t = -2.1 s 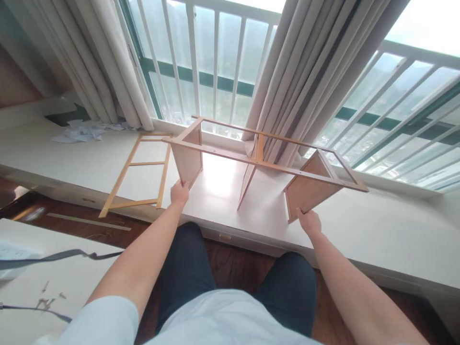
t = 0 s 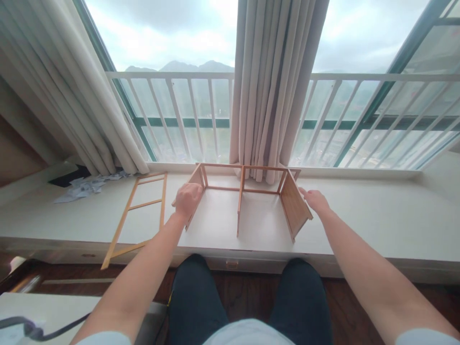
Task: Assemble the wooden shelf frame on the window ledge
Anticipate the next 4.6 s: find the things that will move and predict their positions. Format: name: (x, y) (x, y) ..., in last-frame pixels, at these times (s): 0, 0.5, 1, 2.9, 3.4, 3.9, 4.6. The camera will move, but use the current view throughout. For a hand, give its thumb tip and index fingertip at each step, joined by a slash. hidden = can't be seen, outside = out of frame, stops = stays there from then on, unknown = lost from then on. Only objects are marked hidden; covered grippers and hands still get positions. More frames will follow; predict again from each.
ladder-like wooden side frame: (144, 206) (144, 206) (144, 206) (90, 183) (156, 220) (227, 260) (231, 221)
left hand: (199, 190)/(200, 193) (221, 336)/(225, 336) (237, 324)/(236, 322) outside/(10, 312) unknown

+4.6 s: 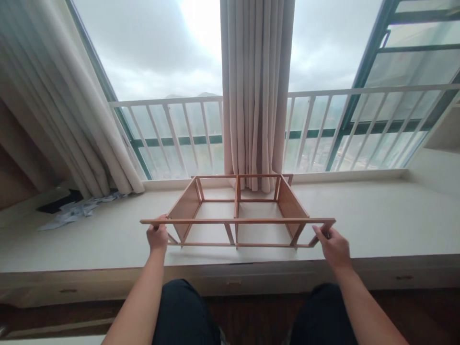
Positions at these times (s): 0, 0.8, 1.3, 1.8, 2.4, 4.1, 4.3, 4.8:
ladder-like wooden side frame: (230, 233) (229, 225) (234, 226) (233, 226) (246, 225) (248, 223) (249, 220) (248, 215)
left hand: (164, 220)/(167, 219) (175, 216)/(173, 215) (183, 227)/(181, 223) (189, 224)/(184, 219) (197, 230)/(191, 232) (192, 232)/(193, 239) (191, 230)/(192, 238) (190, 226)/(190, 231)
right hand: (313, 227)/(319, 238) (309, 215)/(310, 223) (311, 217)/(314, 222) unknown

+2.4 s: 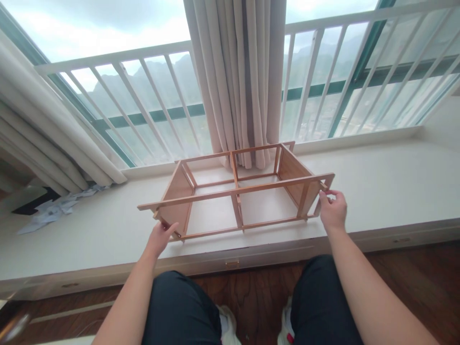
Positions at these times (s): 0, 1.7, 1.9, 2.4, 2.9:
ladder-like wooden side frame: (236, 210) (240, 206) (241, 205) (239, 199) (238, 196)
left hand: (179, 223)/(174, 224) (173, 226)/(176, 232) (171, 223)/(175, 232) (170, 219)/(172, 224) unknown

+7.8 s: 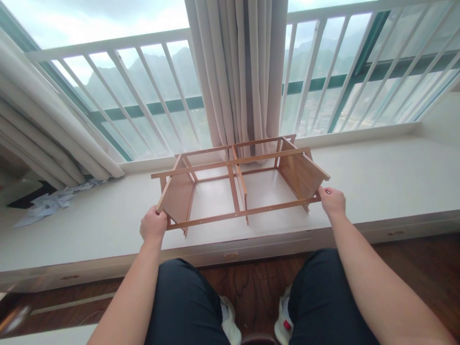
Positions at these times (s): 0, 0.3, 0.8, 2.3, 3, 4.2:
ladder-like wooden side frame: (234, 189) (233, 188) (234, 191) (238, 203) (237, 206) (237, 207)
left hand: (164, 209)/(164, 213) (164, 207)/(162, 208) (165, 210)/(167, 215) (176, 225)/(171, 225) (176, 227)/(172, 226) (176, 230)/(174, 230)
right hand: (318, 186)/(318, 195) (317, 186)/(317, 194) (316, 188)/(318, 198) (310, 199)/(316, 202) (311, 203)/(314, 205) (315, 206)/(315, 206)

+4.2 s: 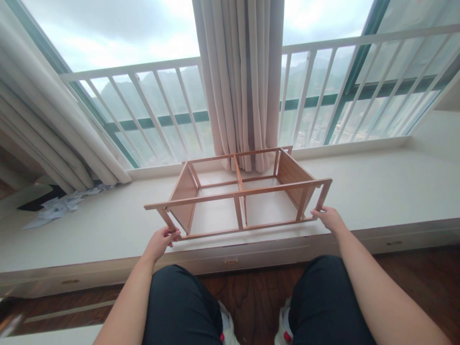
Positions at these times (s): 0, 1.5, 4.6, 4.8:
left hand: (181, 232)/(179, 232) (182, 234)/(180, 235) (174, 226)/(174, 237) (173, 224)/(172, 237)
right hand: (312, 212)/(312, 213) (311, 215)/(312, 216) (316, 199)/(316, 213) (316, 199)/(317, 213)

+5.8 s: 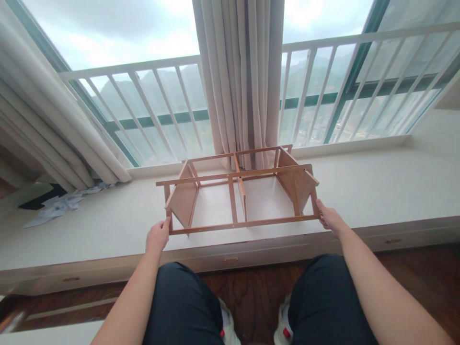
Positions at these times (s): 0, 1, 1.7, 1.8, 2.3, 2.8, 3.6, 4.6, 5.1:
ladder-like wooden side frame: (233, 200) (233, 196) (231, 187) (231, 186) (230, 183) (230, 181) (230, 181) (232, 203) (232, 206)
left hand: (169, 217)/(169, 231) (169, 222)/(163, 224) (158, 220)/(150, 219) (157, 220)/(148, 217) (154, 216)/(146, 213) (155, 211)/(156, 215) (157, 212)/(161, 216) (178, 227)/(171, 229) (179, 227)/(173, 228)
right hand: (315, 198)/(322, 213) (315, 194)/(319, 209) (320, 194)/(321, 193) (322, 194)/(322, 191) (324, 193)/(324, 188) (324, 193)/(325, 186) (323, 194)/(322, 187) (303, 208)/(307, 210) (302, 208)/(306, 209)

